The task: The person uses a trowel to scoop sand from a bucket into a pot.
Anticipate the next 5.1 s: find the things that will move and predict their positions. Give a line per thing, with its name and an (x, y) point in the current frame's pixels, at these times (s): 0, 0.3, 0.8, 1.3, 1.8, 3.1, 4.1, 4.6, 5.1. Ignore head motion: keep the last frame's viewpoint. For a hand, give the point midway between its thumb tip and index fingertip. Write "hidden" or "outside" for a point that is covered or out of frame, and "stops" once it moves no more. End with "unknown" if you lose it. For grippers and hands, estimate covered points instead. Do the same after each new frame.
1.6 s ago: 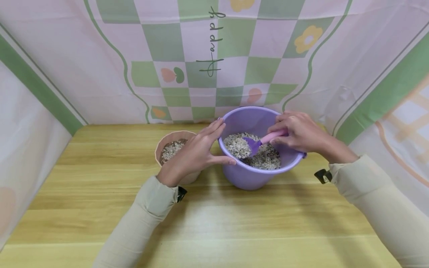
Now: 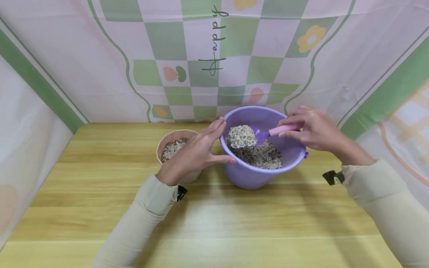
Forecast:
purple trowel with pink handle: (261, 136) (261, 134) (262, 129) (258, 128) (250, 128) (226, 127) (215, 128) stops
right hand: (289, 132) (289, 131) (291, 127) (286, 125) (278, 122) (253, 120) (237, 120) stops

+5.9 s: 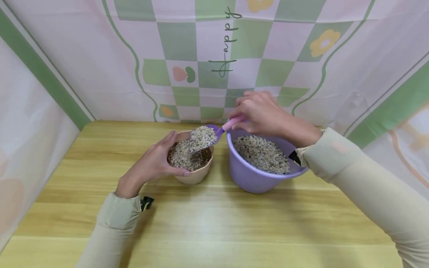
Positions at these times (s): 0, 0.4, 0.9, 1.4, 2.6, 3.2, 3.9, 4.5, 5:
purple trowel with pink handle: (219, 132) (218, 132) (214, 130) (214, 125) (254, 110) (277, 118) (286, 133) (291, 138) (292, 140)
left hand: (193, 152) (191, 152) (192, 152) (192, 152) (193, 153) (199, 149) (231, 145) (248, 146) (250, 146)
right hand: (239, 126) (238, 125) (236, 124) (237, 119) (283, 105) (307, 116) (312, 129) (313, 135) (314, 135)

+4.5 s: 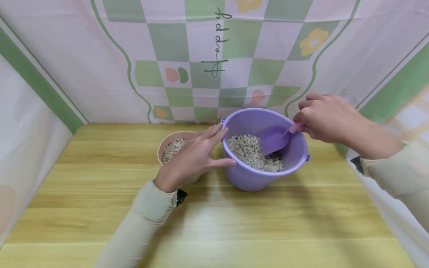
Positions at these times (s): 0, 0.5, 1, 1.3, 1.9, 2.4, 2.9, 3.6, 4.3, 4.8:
purple trowel with pink handle: (284, 136) (285, 138) (284, 140) (282, 143) (277, 145) (272, 146) (273, 147) (265, 147) stops
right hand: (305, 132) (306, 132) (305, 134) (304, 136) (297, 141) (288, 141) (291, 140) (285, 140) stops

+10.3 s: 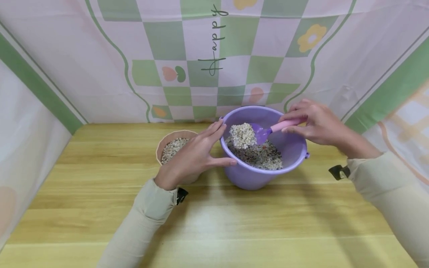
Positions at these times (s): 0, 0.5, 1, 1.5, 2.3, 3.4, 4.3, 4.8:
purple trowel with pink handle: (263, 132) (263, 128) (255, 126) (239, 127) (225, 128) (219, 129) (214, 131) (215, 131)
left hand: (239, 143) (220, 138) (199, 140) (192, 145) (185, 151) (190, 153) stops
right hand: (292, 127) (292, 121) (284, 118) (268, 118) (250, 118) (244, 120) (237, 123) (237, 123)

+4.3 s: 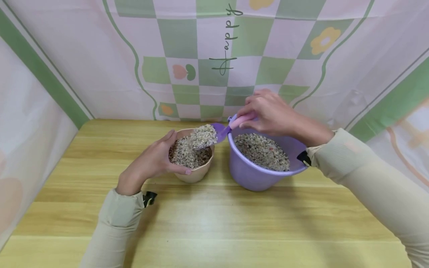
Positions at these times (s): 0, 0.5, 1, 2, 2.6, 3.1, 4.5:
purple trowel with pink handle: (224, 131) (224, 130) (223, 130) (223, 123) (234, 114) (253, 111) (289, 130)
left hand: (196, 151) (197, 151) (197, 151) (197, 152) (196, 151) (197, 151) (249, 143)
right hand: (247, 123) (247, 123) (245, 122) (246, 114) (259, 107) (281, 107) (315, 129)

